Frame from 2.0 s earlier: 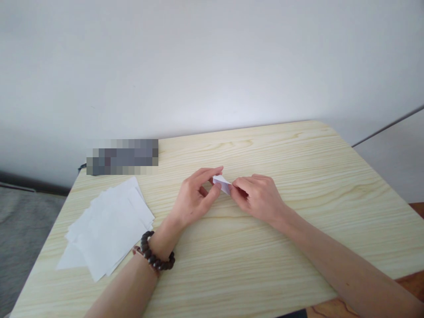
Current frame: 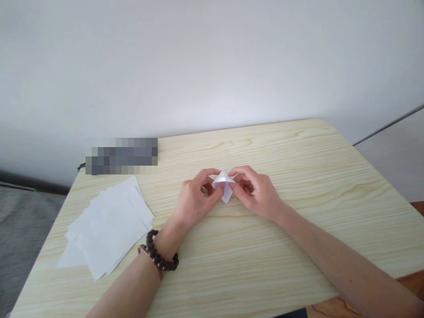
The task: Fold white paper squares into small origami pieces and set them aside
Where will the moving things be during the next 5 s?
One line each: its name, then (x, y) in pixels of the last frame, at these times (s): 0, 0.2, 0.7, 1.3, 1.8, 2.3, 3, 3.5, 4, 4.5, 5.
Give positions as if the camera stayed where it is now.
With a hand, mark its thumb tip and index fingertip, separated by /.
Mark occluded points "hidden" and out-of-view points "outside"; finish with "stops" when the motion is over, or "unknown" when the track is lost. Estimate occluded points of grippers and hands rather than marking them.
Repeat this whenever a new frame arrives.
left hand: (219, 186)/(221, 174) (217, 187)/(220, 175) (223, 185)/(222, 173) (225, 192)/(225, 176) (223, 185)/(219, 171) (224, 182)/(221, 174) (226, 183)/(220, 175) (225, 182)/(219, 175) (228, 187)/(227, 180) (227, 186)/(224, 180) (226, 185)/(224, 177)

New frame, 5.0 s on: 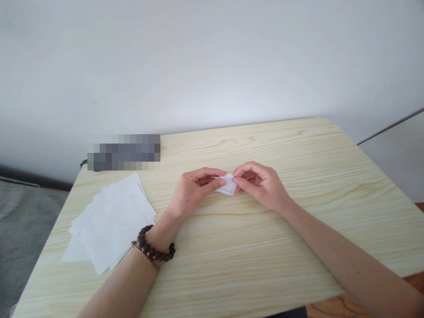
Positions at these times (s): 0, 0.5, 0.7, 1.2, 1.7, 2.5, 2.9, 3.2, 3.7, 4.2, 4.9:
left hand: (228, 183)/(226, 175) (228, 182)/(224, 172) (227, 181)/(224, 173) (230, 185)/(229, 179) (231, 188)/(232, 183) (229, 183)/(233, 180) (231, 183)/(226, 180) (230, 181)/(226, 181) (229, 179)/(222, 173) (230, 183)/(228, 180) (223, 192)/(225, 192)
right hand: (233, 180)/(236, 180) (231, 182)/(234, 178) (231, 182)/(234, 179) (234, 180)/(234, 179) (231, 183)/(229, 181) (232, 179)/(236, 180) (232, 180)/(233, 183) (232, 177)/(233, 182) (232, 177)/(237, 176) (234, 176)/(236, 171) (232, 179)/(232, 179)

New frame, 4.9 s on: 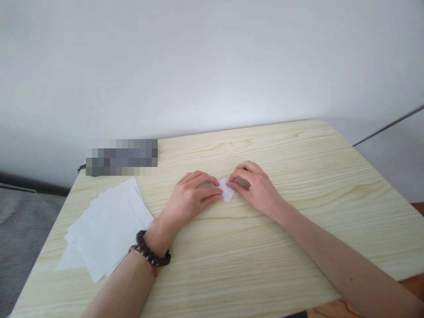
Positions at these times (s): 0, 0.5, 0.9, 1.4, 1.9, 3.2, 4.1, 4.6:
left hand: (221, 196)/(223, 195) (222, 195)/(221, 195) (222, 196)/(222, 193) (219, 193)/(223, 193) (219, 189)/(219, 189) (219, 186)/(219, 185) (219, 185)/(216, 189) (218, 184)/(213, 188)
right hand: (229, 182)/(229, 183) (226, 194)/(230, 186) (236, 191)/(232, 189) (234, 187)/(231, 191) (234, 187)/(232, 188) (234, 186)/(230, 189) (230, 181)/(236, 187) (231, 179)/(236, 185)

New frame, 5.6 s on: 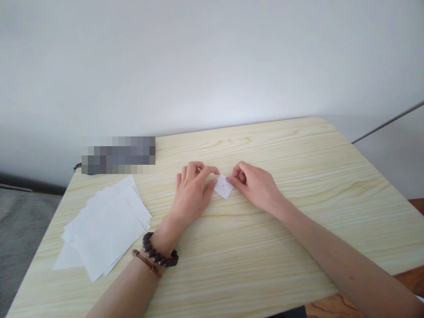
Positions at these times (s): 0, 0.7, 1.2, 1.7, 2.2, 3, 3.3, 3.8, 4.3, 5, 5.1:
left hand: (213, 180)/(218, 175) (214, 183)/(224, 177) (215, 184)/(224, 177) (215, 185)/(223, 178) (219, 185)/(221, 176) (218, 187)/(217, 189) (219, 187)/(215, 188) (218, 192)/(224, 193) (213, 192)/(222, 193) (217, 187)/(216, 182) (217, 184)/(217, 175)
right hand: (229, 178)/(236, 180) (234, 178)/(239, 179) (233, 179)/(239, 179) (233, 181)/(238, 182) (236, 185)/(225, 179) (230, 187)/(238, 194) (229, 189)/(232, 187) (235, 188)/(229, 193) (239, 189)/(228, 193) (228, 187)/(228, 182) (228, 184)/(228, 182)

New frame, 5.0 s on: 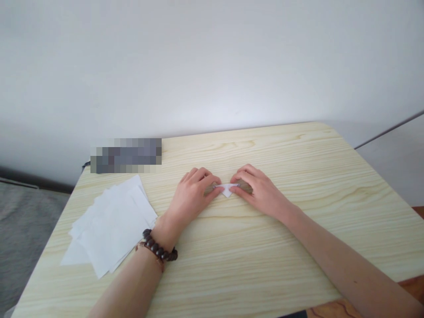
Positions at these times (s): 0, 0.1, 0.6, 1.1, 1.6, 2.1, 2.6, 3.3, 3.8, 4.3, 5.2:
left hand: (222, 188)/(220, 183) (222, 186)/(221, 177) (224, 187)/(225, 185) (225, 183)/(224, 183) (227, 183)/(227, 184) (226, 185)/(224, 186) (225, 184)/(225, 190) (228, 186)/(226, 186) (225, 178)/(221, 176) (226, 176)/(226, 177) (228, 185)/(232, 176)
right hand: (232, 189)/(232, 184) (232, 186)/(232, 184) (231, 187)/(230, 189) (235, 182)/(233, 189) (232, 187)/(235, 195) (232, 190)/(239, 195) (236, 188)/(242, 199) (237, 186)/(248, 196) (237, 188)/(245, 198) (231, 193)/(235, 196) (232, 187)/(238, 193)

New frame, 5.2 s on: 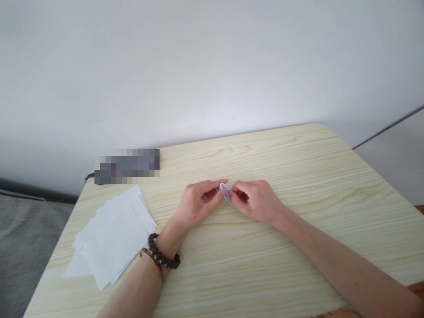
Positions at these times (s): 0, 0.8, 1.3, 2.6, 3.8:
left hand: (226, 191)/(230, 182) (222, 191)/(227, 183) (221, 192)/(216, 203) (219, 193)/(221, 180) (216, 193)/(219, 178)

